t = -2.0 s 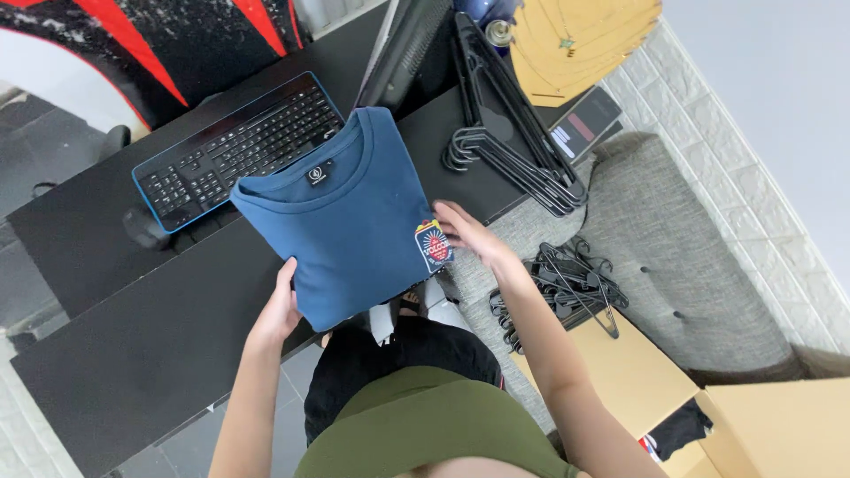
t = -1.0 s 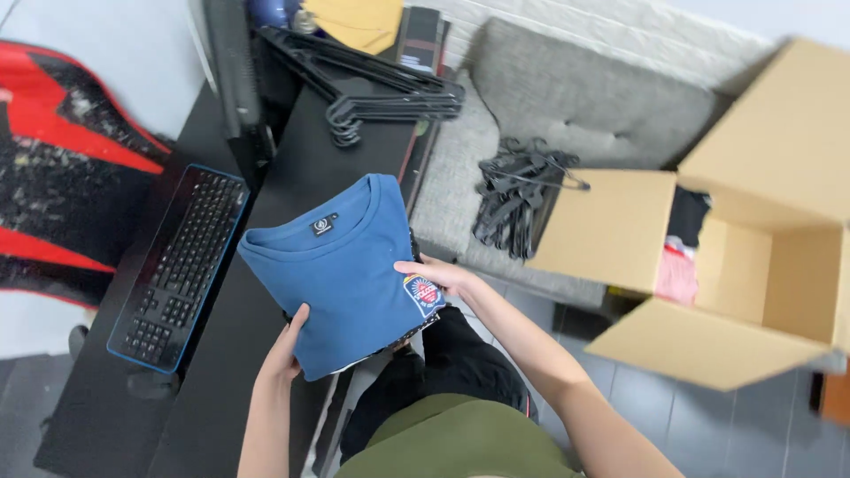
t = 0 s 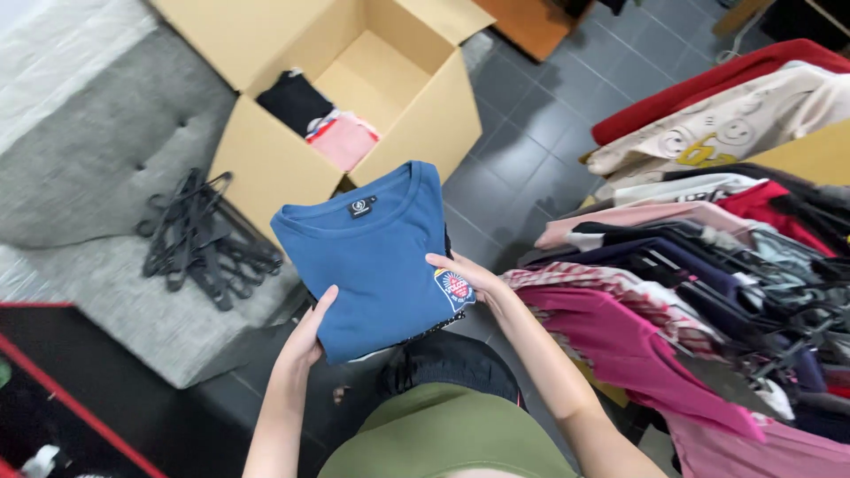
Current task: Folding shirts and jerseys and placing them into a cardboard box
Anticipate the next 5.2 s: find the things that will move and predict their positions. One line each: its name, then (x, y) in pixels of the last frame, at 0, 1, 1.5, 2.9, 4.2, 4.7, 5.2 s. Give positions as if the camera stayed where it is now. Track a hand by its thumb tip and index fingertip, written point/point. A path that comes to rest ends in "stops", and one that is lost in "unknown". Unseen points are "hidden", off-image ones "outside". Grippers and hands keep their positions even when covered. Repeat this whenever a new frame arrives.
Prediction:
stack of folded shirts with blue top: (375, 266) (470, 64) (423, 37) (378, 96) (367, 86) stops
left hand: (342, 277)/(333, 285) (444, 29)/(429, 66) (404, 7)/(394, 52) (369, 88)/(358, 112) (389, 96)/(367, 83) (406, 142)/(397, 144) (438, 273)/(437, 279)
right hand: (423, 254)/(426, 250) (502, 65)/(503, 90) (447, 24)/(455, 44) (390, 84)/(393, 87) (392, 96)/(365, 74) (404, 92)/(389, 86) (378, 170)/(368, 175)

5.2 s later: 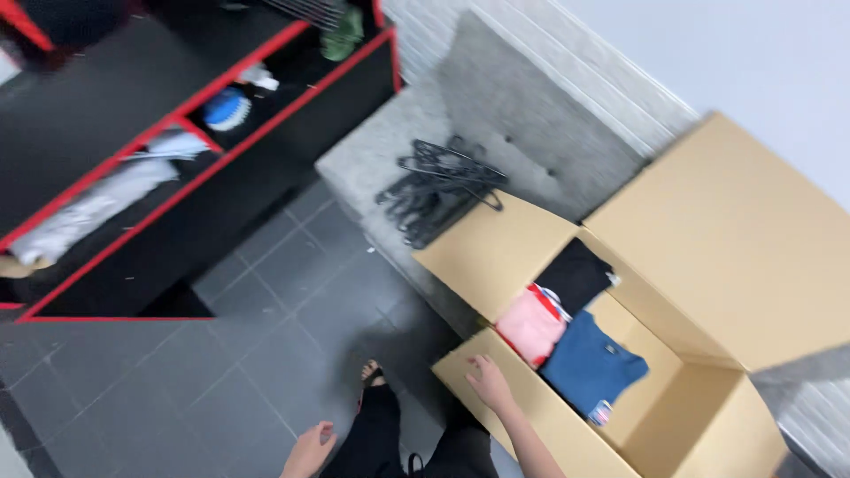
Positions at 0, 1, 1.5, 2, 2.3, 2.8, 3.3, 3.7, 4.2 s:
bunch of black hangers: hidden outside outside outside (251, 9) (380, 141) (466, 137) (469, 137) (475, 133)
left hand: (337, 430)/(334, 426) (209, 273)/(216, 274) (185, 178)/(194, 179) (154, 28)/(166, 31) (237, 58)/(256, 56) (351, 192)/(360, 187) (437, 177)/(441, 175) (450, 177)/(450, 175) (451, 174)/(444, 165)
right hand: (466, 373)/(464, 360) (263, 30)/(267, 3) (272, 37)/(278, 15) (242, 30)/(251, 25) (274, 101)/(280, 91) (375, 196)/(378, 184) (472, 182)/(476, 166) (450, 224)/(455, 215) (426, 247)/(430, 239)

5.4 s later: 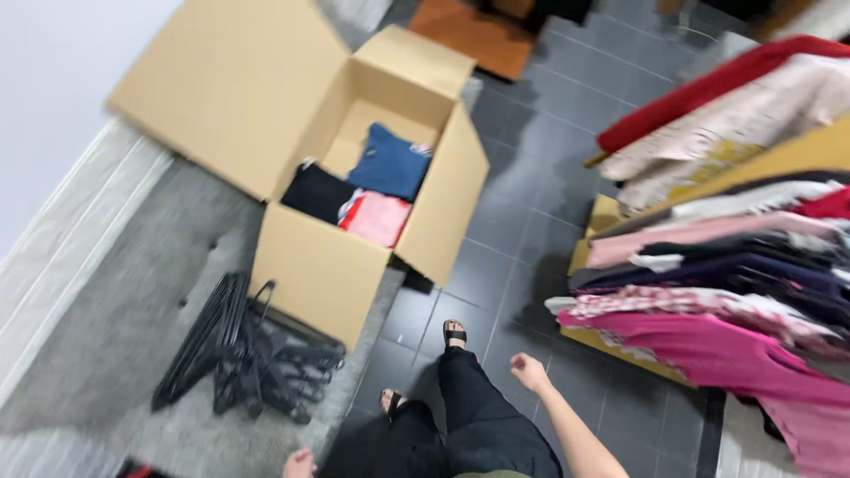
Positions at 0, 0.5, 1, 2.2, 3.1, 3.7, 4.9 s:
left hand: (322, 440)/(317, 438) (420, 320)/(416, 315) unknown
right hand: (510, 371)/(509, 363) (570, 366)/(571, 361) (540, 218)/(537, 214) outside outside outside outside

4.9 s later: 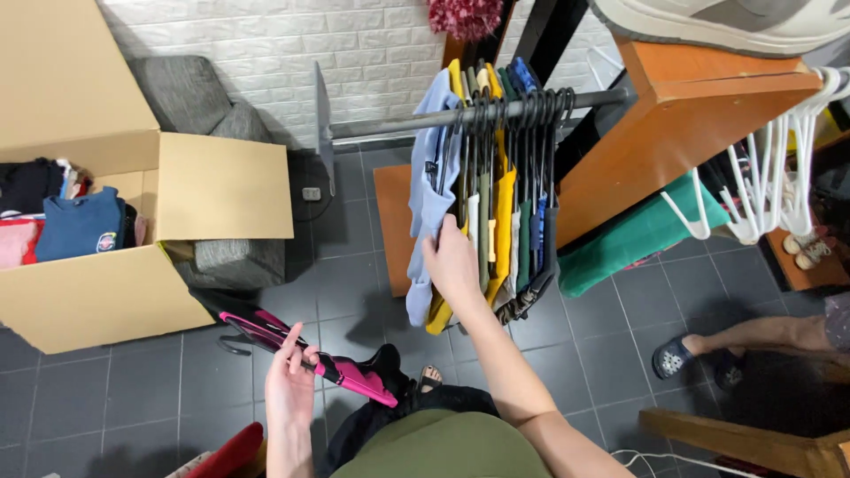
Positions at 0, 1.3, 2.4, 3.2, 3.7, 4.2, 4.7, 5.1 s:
pink and black jersey on hanger: (312, 358) (300, 366) (323, 394) (288, 374) (286, 388) (319, 396) (315, 391) (280, 373)
light blue shirt on hanger: (430, 193) (292, 333) (310, 363) (265, 340) (272, 371) (301, 379) (284, 373) (259, 349)
yellow shirt on hanger: (452, 219) (452, 219) (427, 210) (255, 308) (284, 352) (309, 349) (297, 346) (276, 341)
cream shirt on hanger: (473, 226) (473, 226) (473, 226) (473, 226) (473, 226) (438, 200) (421, 221) (346, 280)
left hand: (290, 344)/(299, 324) (287, 322)/(293, 323) (271, 358)/(281, 344) (282, 332)/(296, 314) (257, 353)/(270, 347) (262, 360)/(276, 350) (267, 353)/(279, 345) (265, 336)/(280, 314)
right hand: (432, 235)/(440, 233) (358, 336)/(354, 324) (442, 196)/(442, 199) (323, 359)/(317, 346) (402, 272)/(409, 256) (469, 231)/(480, 210) (433, 208)/(425, 197) (373, 301)/(358, 290)

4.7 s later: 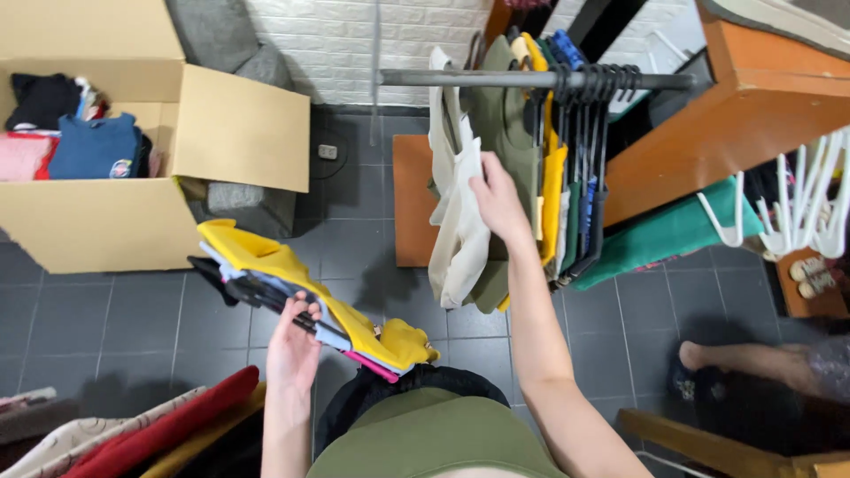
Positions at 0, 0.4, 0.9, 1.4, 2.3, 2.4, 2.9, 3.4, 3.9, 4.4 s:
pink and black jersey on hanger: (332, 345) (302, 323) (299, 321) (324, 344) (332, 358) (325, 354) (303, 330) (305, 325) (336, 329) (353, 331)
light blue shirt on hanger: (305, 323) (287, 294) (308, 304) (311, 325) (306, 333) (303, 333) (295, 310) (301, 310) (332, 315) (343, 313)
yellow shirt on hanger: (319, 299) (301, 290) (294, 284) (311, 312) (302, 311) (298, 313) (289, 295) (304, 300) (332, 305) (344, 303)
cream shirt on hanger: (458, 193) (380, 237) (312, 263) (319, 293) (326, 302) (325, 301) (310, 278) (321, 296) (336, 312) (341, 310)
olive green shirt on hanger: (507, 153) (507, 153) (507, 153) (507, 153) (454, 186) (430, 191) (308, 272) (300, 286) (353, 281) (375, 269)
tan tank top on hanger: (538, 206) (538, 206) (538, 206) (538, 206) (538, 206) (538, 206) (538, 206) (538, 206) (498, 162) (467, 172)
left hand: (290, 301)/(302, 295) (293, 284)/(307, 265) (311, 279)/(315, 266) (288, 303)/(295, 297) (286, 301)/(290, 307) (279, 298)/(289, 301) (278, 287)/(298, 267) (261, 287)/(291, 272) (286, 288)/(304, 279) (308, 282)/(321, 274)
right hand: (475, 180)/(468, 168) (398, 266)/(384, 253) (354, 318)/(344, 307) (482, 206)/(500, 188) (463, 174)/(462, 157) (440, 195)/(441, 180) (375, 293)/(365, 272) (405, 274)/(396, 259) (513, 186)/(522, 174) (464, 163)/(459, 171)

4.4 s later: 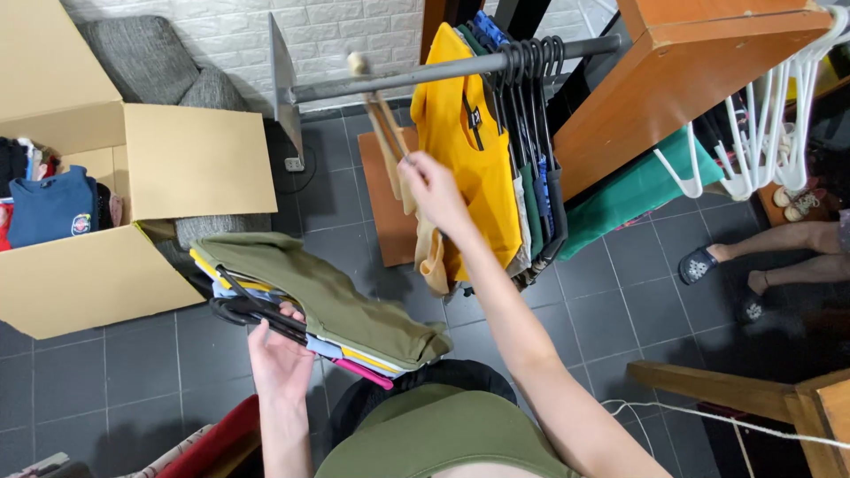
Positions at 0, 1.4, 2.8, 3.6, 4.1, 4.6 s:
pink and black jersey on hanger: (325, 358) (184, 395) outside outside outside outside
light blue shirt on hanger: (312, 343) (193, 377) outside outside outside outside
yellow shirt on hanger: (312, 331) (188, 369) outside outside outside outside
cream shirt on hanger: (321, 332) (188, 360) outside outside outside outside
olive green shirt on hanger: (325, 299) (203, 350) outside outside outside outside
tan tank top on hanger: (405, 179) (189, 336) outside outside outside outside
left hand: (268, 320)/(282, 307) (170, 407)/(194, 340) outside outside outside outside
right hand: (403, 169)/(400, 177) (273, 397)/(251, 339) outside outside outside outside

